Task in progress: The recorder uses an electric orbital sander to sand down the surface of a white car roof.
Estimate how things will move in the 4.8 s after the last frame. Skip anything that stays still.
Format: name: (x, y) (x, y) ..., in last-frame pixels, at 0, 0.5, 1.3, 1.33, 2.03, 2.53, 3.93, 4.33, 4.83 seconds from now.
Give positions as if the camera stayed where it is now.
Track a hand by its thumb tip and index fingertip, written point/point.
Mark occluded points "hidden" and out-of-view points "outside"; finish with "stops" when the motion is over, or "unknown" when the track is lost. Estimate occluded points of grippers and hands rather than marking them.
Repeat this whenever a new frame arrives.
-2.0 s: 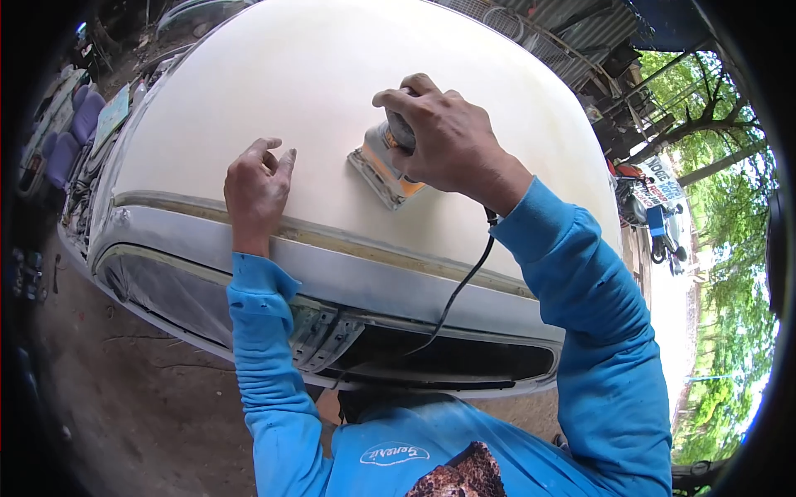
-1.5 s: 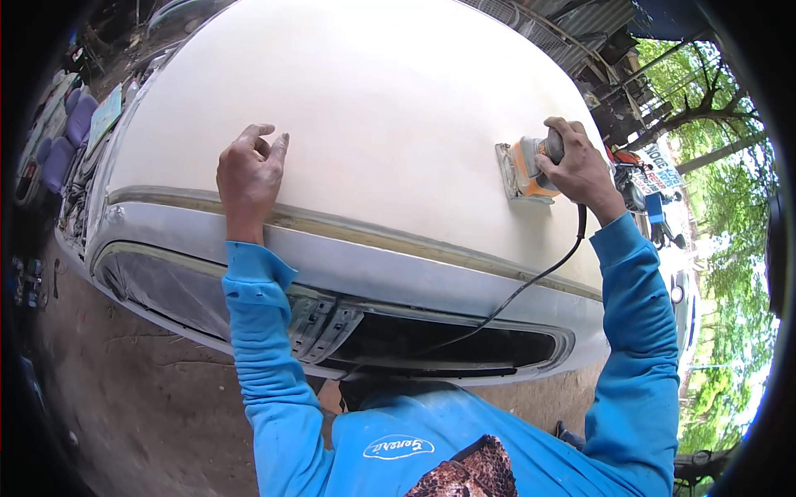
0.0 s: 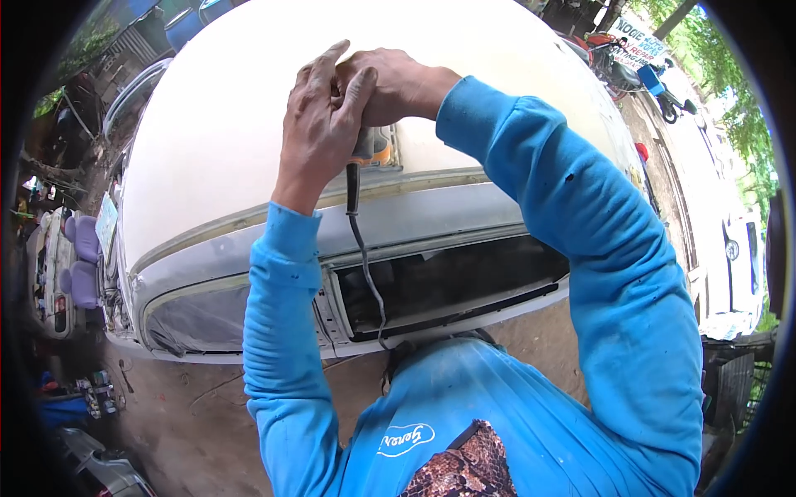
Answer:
orange and grey electric sander: (369, 130) (453, 131) (500, 139) (495, 139) (368, 150) (271, 169) (262, 178) (287, 169) (426, 142)
left hand: (378, 73)/(350, 46) (470, 75)/(448, 55) (533, 95)/(508, 67) (528, 94)/(502, 66) (372, 90)/(347, 70) (238, 116)/(230, 100) (232, 125)/(224, 108) (262, 115)/(251, 97) (446, 83)/(417, 58)
right hand: (338, 113)/(337, 95) (423, 106)/(419, 91) (477, 108)/(473, 93) (472, 109)/(468, 94) (333, 128)/(331, 111) (238, 157)/(239, 142) (230, 163)/(234, 147) (253, 154)/(256, 139) (397, 110)/(397, 98)

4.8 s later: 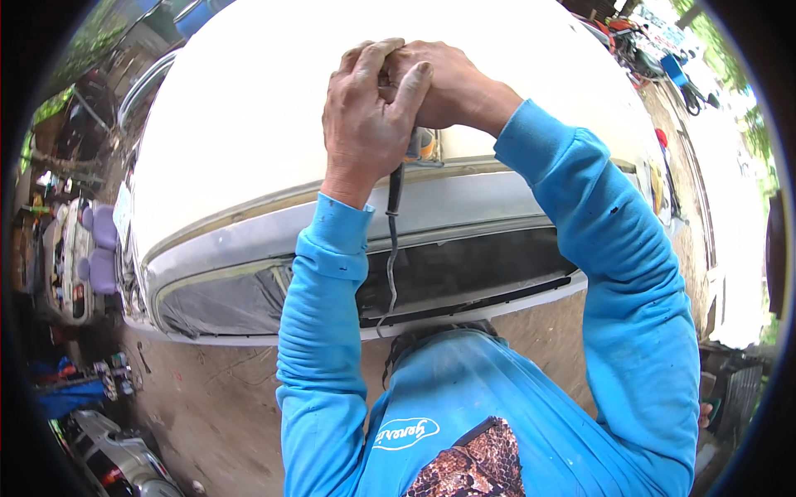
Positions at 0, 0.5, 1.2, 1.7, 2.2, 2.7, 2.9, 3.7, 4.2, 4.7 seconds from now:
orange and grey electric sander: (413, 133) (530, 136) (469, 128) (518, 124) (549, 130) (478, 122) (525, 124) (488, 120) (523, 119) (533, 122)
left hand: (426, 70)/(397, 46) (573, 99)/(549, 60) (491, 84)/(465, 50) (528, 104)/(534, 94) (562, 109)/(558, 107) (476, 95)/(482, 85) (528, 99)/(534, 91) (488, 92)/(491, 81) (531, 93)/(534, 85) (539, 97)/(542, 89)
right hand: (382, 101)/(384, 88) (522, 102)/(522, 86) (417, 98)/(435, 89) (605, 156)/(604, 153) (598, 181)/(602, 170) (593, 174)/(595, 166) stops

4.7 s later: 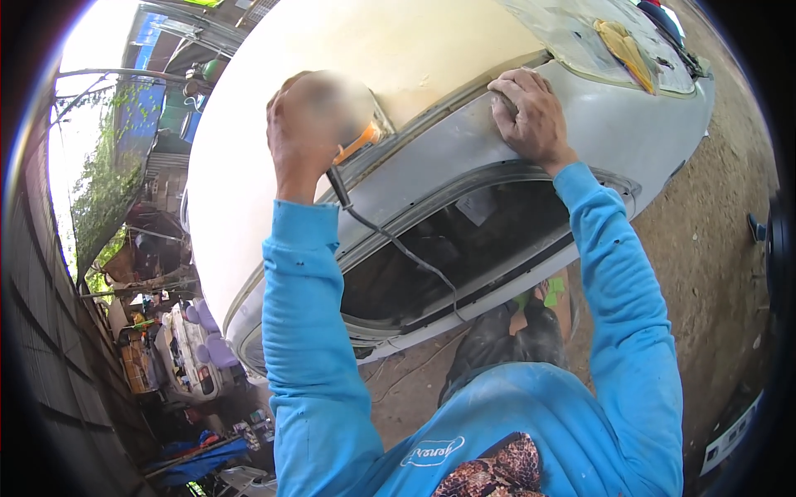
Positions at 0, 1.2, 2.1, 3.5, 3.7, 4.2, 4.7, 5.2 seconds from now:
orange and grey electric sander: (350, 124) (393, 91) (311, 157) (384, 101) (348, 128) (271, 204) (337, 137) (417, 73)
left hand: (331, 104)/(337, 89) (385, 66)/(388, 53) (290, 141)/(293, 128) (376, 76)/(377, 61) (331, 108)/(335, 93) (249, 197)/(248, 182) (318, 123)/(321, 109) (410, 44)/(410, 32)

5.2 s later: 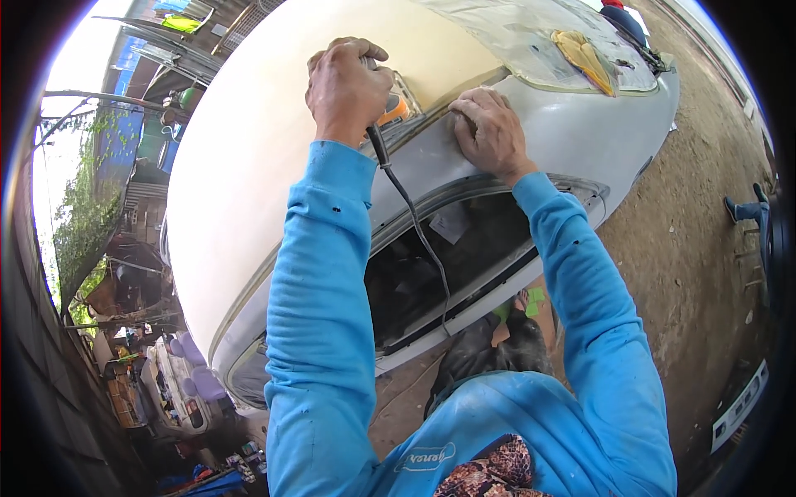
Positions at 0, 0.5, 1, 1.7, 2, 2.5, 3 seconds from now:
orange and grey electric sander: (384, 99) (297, 170) (244, 242) (387, 99) (376, 108) (260, 220) (259, 225)
left hand: (377, 71)/(378, 60) (279, 154)/(282, 139) (223, 235)/(221, 223) (385, 71)/(383, 57) (369, 83)/(371, 68) (243, 212)/(241, 199) (240, 217)/(239, 204)

